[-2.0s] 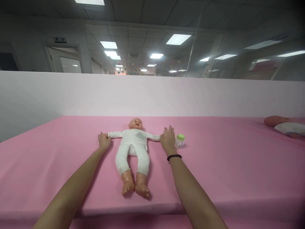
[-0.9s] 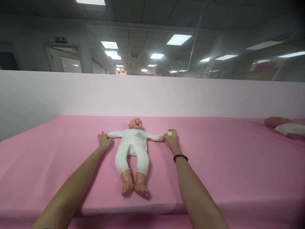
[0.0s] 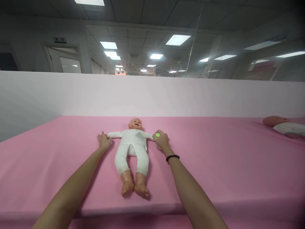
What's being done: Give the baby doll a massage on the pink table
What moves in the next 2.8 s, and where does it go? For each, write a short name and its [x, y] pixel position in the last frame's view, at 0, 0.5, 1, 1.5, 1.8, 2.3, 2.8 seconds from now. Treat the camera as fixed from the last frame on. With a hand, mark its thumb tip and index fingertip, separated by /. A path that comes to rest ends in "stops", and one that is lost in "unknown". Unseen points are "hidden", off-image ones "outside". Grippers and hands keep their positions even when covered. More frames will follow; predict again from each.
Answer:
small clear bottle with green cap: [158, 141] [156, 141] [156, 140] [155, 140] [154, 139] [153, 139] [151, 141]
right hand: [155, 135]/[155, 136] [152, 136]/[152, 136] [152, 138]/[152, 133] [151, 132]/[154, 132] [151, 131]/[154, 131] [150, 131]/[153, 130] [145, 136]/[150, 134]

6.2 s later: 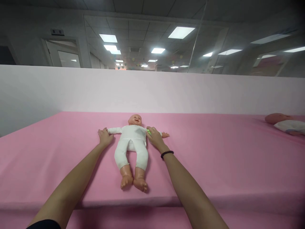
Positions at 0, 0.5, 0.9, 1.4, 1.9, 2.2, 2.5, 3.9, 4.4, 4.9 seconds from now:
small clear bottle with green cap: [150, 135] [151, 135] [153, 135] [151, 134] [153, 135] [152, 135] [151, 137] [150, 138] [157, 138] [164, 137]

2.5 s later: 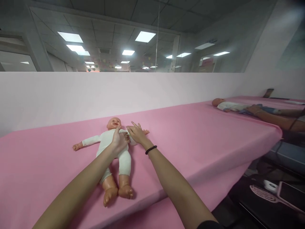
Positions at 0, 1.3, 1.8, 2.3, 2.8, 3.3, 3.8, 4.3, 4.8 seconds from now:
small clear bottle with green cap: [132, 139] [131, 141] [138, 138] [144, 136] stops
left hand: [122, 126]/[128, 131] [120, 129]/[130, 130] [122, 126]/[130, 130] [115, 120]/[125, 120] [122, 121]/[132, 125] [120, 120]/[127, 121] [108, 125]/[113, 125] [116, 138]/[117, 136] [116, 140]/[116, 138]

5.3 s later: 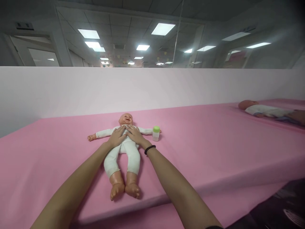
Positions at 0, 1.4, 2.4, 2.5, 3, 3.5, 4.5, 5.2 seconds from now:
right hand: [126, 132]/[123, 127] [125, 132]/[121, 129] [127, 132]/[125, 131] [126, 134]/[124, 128] [129, 130]/[130, 130] [126, 133]/[122, 129] [126, 133]/[123, 129] [130, 130]/[129, 133]

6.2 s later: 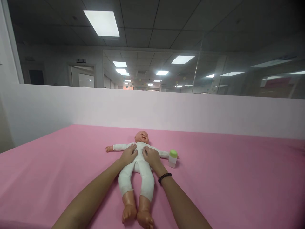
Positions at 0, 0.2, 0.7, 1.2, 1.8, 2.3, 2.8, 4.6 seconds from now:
left hand: [136, 151]/[139, 149] [137, 152]/[141, 151] [140, 153]/[141, 146] [137, 150]/[133, 149] [138, 152]/[138, 145] [129, 149]/[126, 145] [112, 148]/[111, 148] unknown
right hand: [144, 149]/[143, 152] [143, 150]/[141, 153] [140, 153]/[139, 146] [145, 150]/[147, 150] [141, 150]/[141, 145] [149, 149]/[155, 147] [164, 152]/[164, 151] [166, 145]/[170, 143]

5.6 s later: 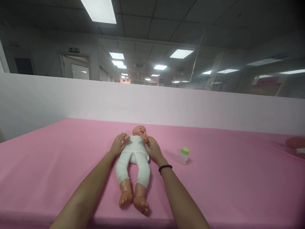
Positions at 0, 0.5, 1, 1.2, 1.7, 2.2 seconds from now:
left hand: [126, 140]/[127, 136] [113, 138]/[111, 137] unknown
right hand: [146, 143]/[144, 137] [165, 144]/[165, 144] [162, 138]/[165, 137] [155, 138]/[157, 132] [146, 148]/[141, 143] [165, 141]/[163, 140]

